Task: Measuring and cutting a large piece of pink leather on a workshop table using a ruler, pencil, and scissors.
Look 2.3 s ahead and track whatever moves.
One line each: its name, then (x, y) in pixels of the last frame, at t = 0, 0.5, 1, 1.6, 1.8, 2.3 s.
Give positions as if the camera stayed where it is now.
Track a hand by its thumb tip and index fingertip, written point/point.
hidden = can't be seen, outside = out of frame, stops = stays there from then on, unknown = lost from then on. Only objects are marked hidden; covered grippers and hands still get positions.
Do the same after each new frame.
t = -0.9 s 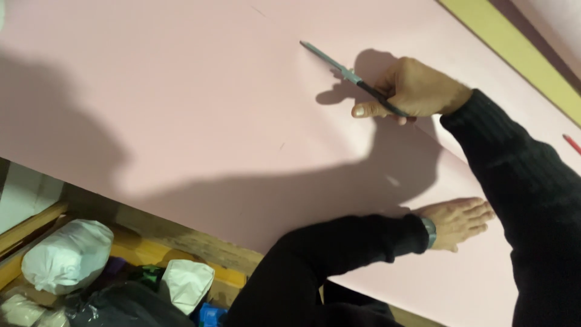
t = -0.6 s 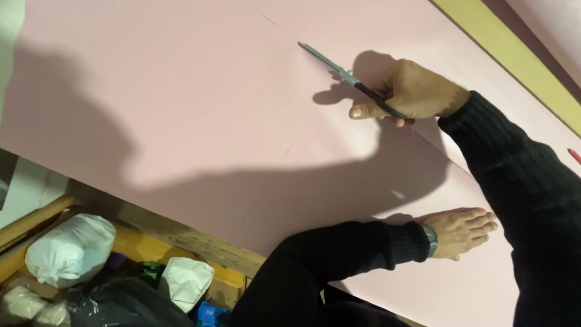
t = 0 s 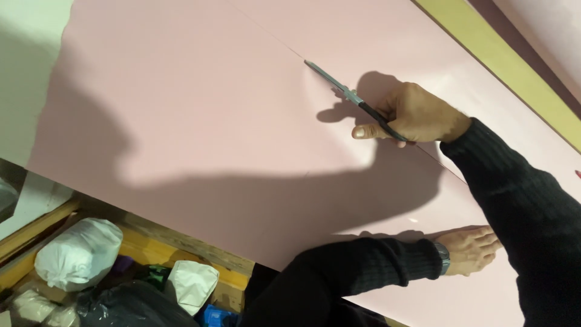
black-handled metal scissors: (358, 100) (349, 95) (339, 82) (350, 63) (346, 72) (341, 72)
left hand: (481, 262)/(490, 244) (477, 267)/(489, 248) (503, 274)/(493, 267) (368, 215)/(354, 195) (379, 208)/(364, 190) (387, 205)/(372, 189)
right hand: (359, 137)/(391, 140) (349, 133)/(384, 136) (340, 119)/(373, 123) (349, 101)/(370, 102) (349, 113)/(383, 112) (343, 113)/(381, 113)

